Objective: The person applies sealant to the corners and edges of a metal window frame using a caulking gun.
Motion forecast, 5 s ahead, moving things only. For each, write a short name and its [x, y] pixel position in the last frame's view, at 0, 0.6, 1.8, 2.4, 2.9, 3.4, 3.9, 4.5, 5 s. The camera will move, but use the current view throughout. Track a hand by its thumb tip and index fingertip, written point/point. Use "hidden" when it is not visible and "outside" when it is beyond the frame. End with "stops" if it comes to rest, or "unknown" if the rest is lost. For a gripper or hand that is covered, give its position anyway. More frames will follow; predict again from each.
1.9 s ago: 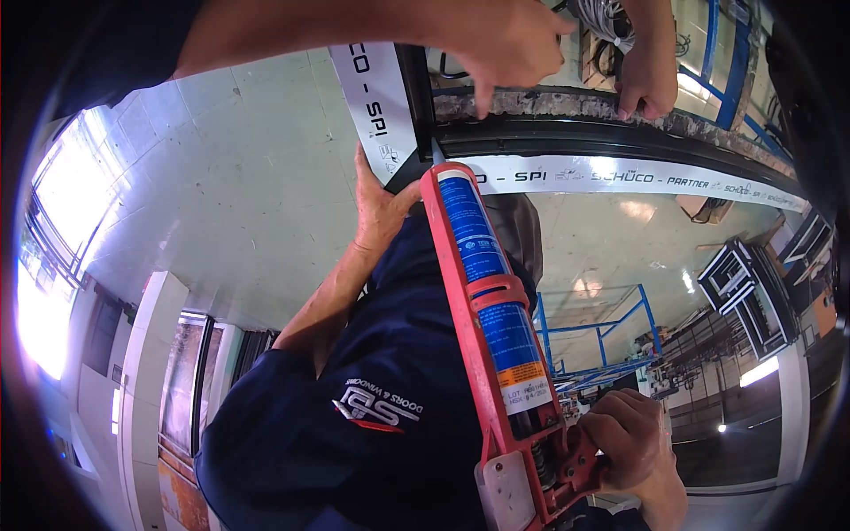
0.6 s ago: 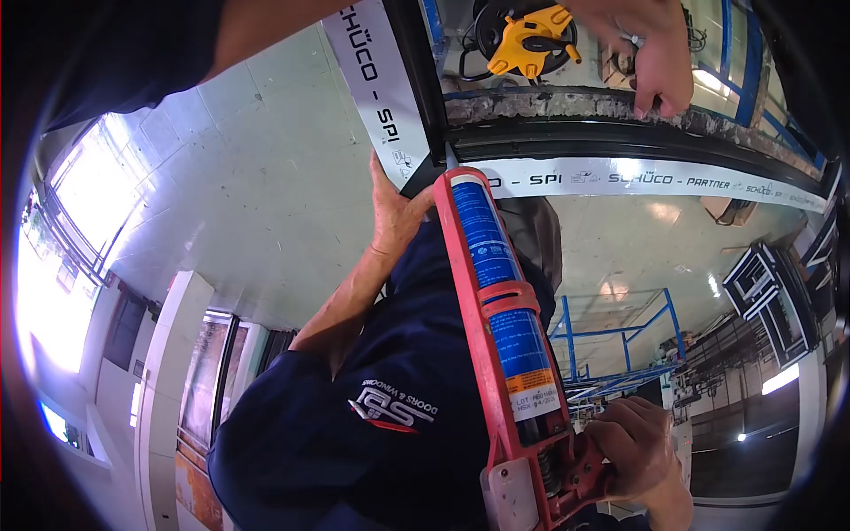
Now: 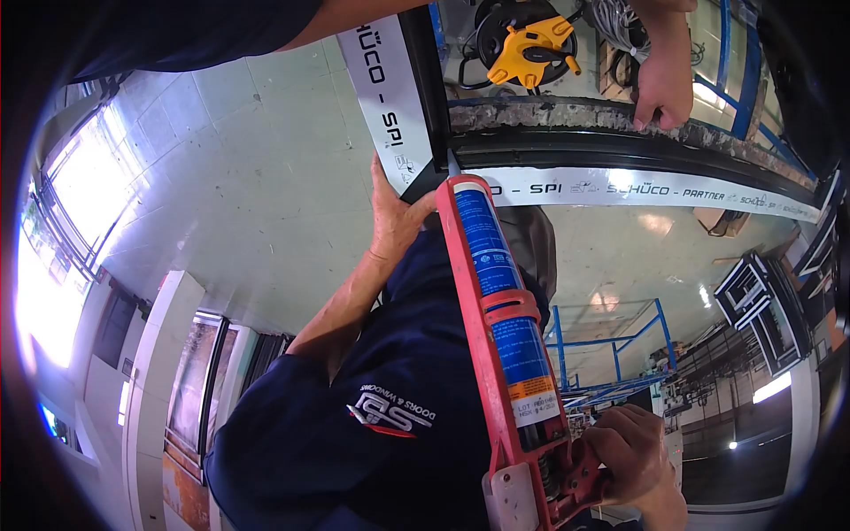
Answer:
red caulking gun with sealant cartridge: [514, 324] [497, 326] [533, 317] [582, 306] [621, 319] [657, 282] [662, 262] [688, 197] [684, 175]
left hand: [452, 193]/[385, 143] [448, 188]/[394, 146] [447, 194]/[382, 144] [439, 201]/[376, 144] [560, 250]/[498, 225] [568, 217]/[522, 215] [575, 199]/[530, 195] [590, 166]/[550, 161] [591, 155]/[556, 150]
right hand: [555, 481]/[588, 439] [557, 487]/[583, 437] [555, 472]/[582, 434] [602, 412]/[615, 384] [639, 436]/[666, 370] [693, 389]/[707, 327] [791, 413]/[732, 298] [824, 267]/[766, 219] [771, 214]/[751, 260]

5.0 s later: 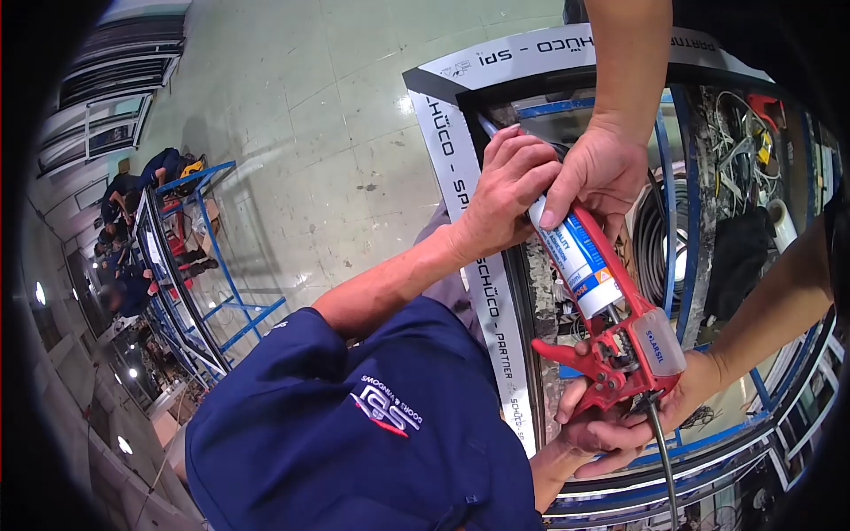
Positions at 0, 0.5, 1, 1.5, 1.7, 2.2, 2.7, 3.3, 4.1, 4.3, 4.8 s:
red caulking gun with sealant cartridge: [590, 276] [596, 276] [588, 269] [589, 261] [587, 254] [599, 261] [592, 240] stops
left hand: [547, 212]/[564, 170] [550, 210]/[567, 170] [556, 203]/[564, 170] [555, 208]/[546, 156] [530, 231]/[497, 164] [533, 182]/[543, 167] [520, 162]/[536, 154] stops
right hand: [605, 371]/[567, 380] [604, 355]/[580, 388] [586, 373]/[592, 351] [588, 360]/[601, 332] [591, 354]/[598, 327] [596, 361]/[606, 328] [602, 338]/[611, 304] [615, 337]/[612, 304] [621, 333]/[596, 321] stops

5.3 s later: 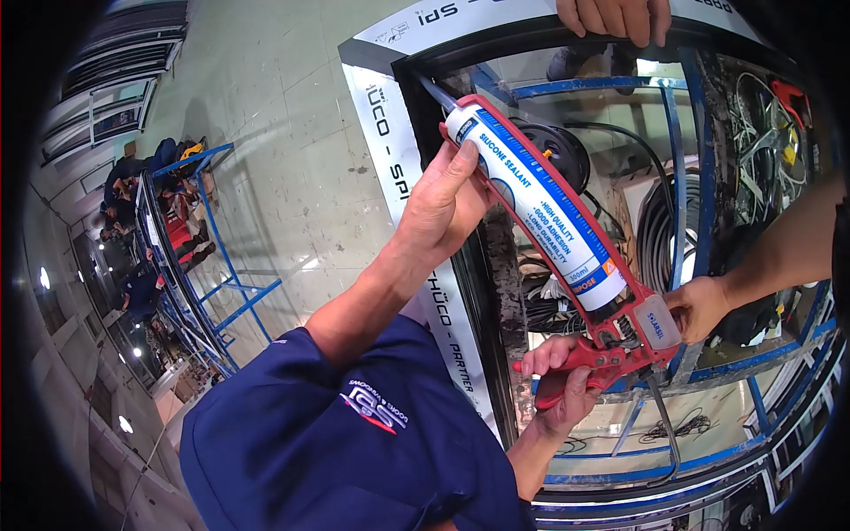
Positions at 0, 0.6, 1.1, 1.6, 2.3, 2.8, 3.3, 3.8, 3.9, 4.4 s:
right hand: [589, 374]/[562, 350] [587, 373]/[560, 352] [590, 369]/[559, 354] [589, 367]/[558, 355] [587, 372]/[559, 352] [588, 372]/[558, 354] [589, 375]/[563, 347] [618, 393]/[569, 338] [635, 402]/[584, 329] [626, 383]/[604, 320]

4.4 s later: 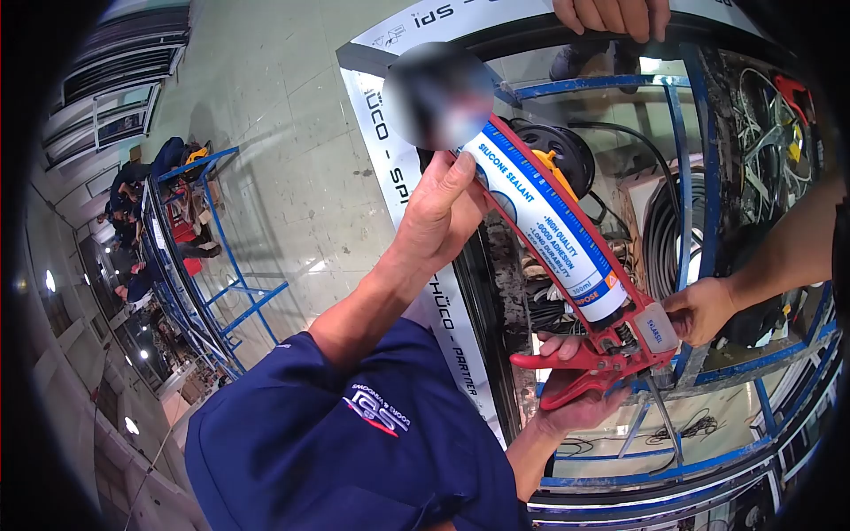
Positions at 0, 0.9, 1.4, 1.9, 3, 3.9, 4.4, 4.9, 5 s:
red caulking gun with sealant cartridge: [567, 250] [537, 245] [571, 256] [566, 256] [608, 302] [648, 384] [712, 390] [765, 359] [778, 366]
left hand: [465, 151]/[484, 127] [473, 158]/[501, 134] [476, 156]/[492, 130] [476, 156]/[491, 129] [570, 243]/[576, 192] [285, 234]/[301, 201] [310, 253]/[317, 241] [319, 236]/[328, 226] [313, 223]/[323, 213]
right hand: [628, 388]/[607, 324] [635, 391]/[619, 339] [641, 393]/[633, 331] [640, 398]/[627, 334] [613, 401]/[618, 372] [576, 475]/[604, 450] [629, 500]/[663, 474] [662, 519]/[699, 484] outside/[709, 498]

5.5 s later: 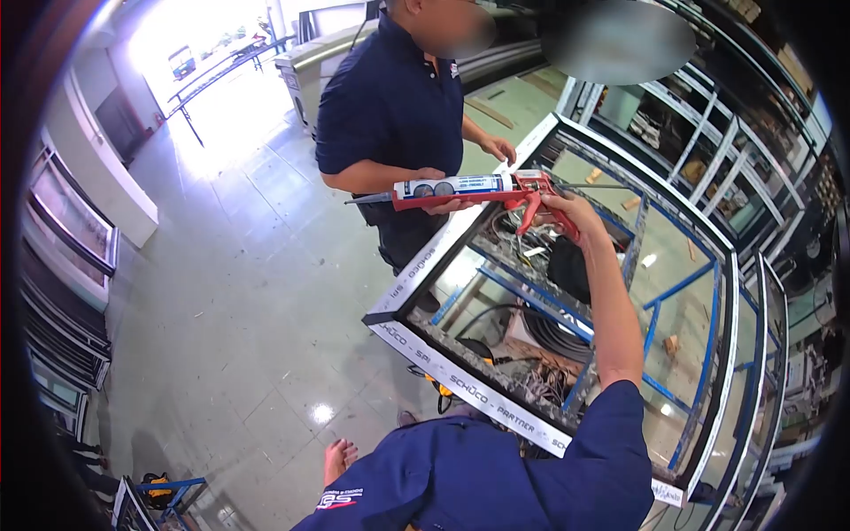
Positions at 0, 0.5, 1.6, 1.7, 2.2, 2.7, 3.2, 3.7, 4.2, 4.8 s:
red caulking gun with sealant cartridge: [475, 190] [447, 135] [215, 200] [197, 217] [729, 489] stops
left hand: [343, 440]/[345, 440] [359, 465]/[360, 465] [324, 478]/[328, 479] [318, 475]/[322, 476] [311, 472]/[313, 472] [315, 399]/[324, 410] [316, 330]/[320, 331] [487, 294]/[490, 289] [596, 368]/[572, 363] [604, 369]/[588, 370]
right hand: [548, 194]/[544, 195] [507, 137]/[515, 134] [251, 209]/[254, 192] [237, 238]/[237, 213] [378, 262]/[383, 258] [399, 251]/[400, 248] [496, 322]/[493, 317] [631, 496]/[644, 506] [660, 491]/[665, 492] [667, 472]/[668, 473]

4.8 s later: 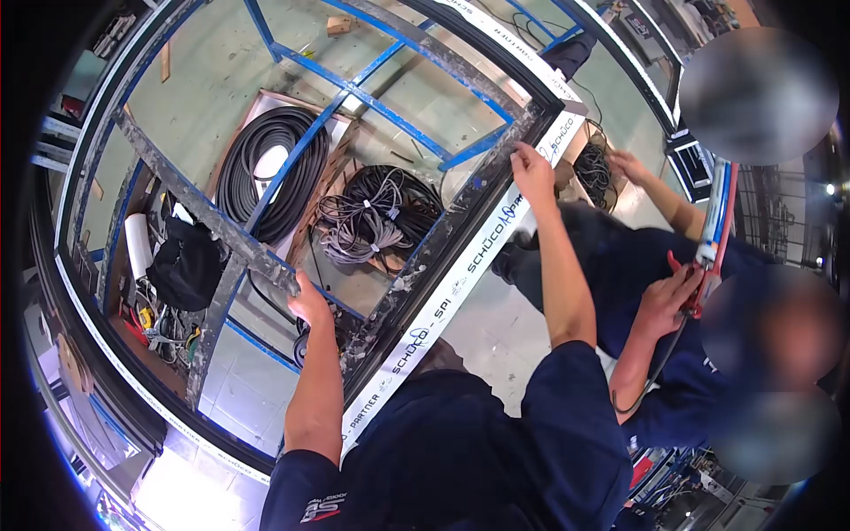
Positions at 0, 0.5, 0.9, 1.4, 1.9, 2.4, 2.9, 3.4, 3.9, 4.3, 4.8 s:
right hand: [517, 156]/[518, 148] [612, 177]/[657, 178] [654, 161]/[669, 158] [518, 180]/[536, 166] [509, 179]/[531, 164] [509, 180]/[532, 164] [515, 175]/[536, 163] [518, 166]/[524, 156] [505, 176]/[504, 171] stops

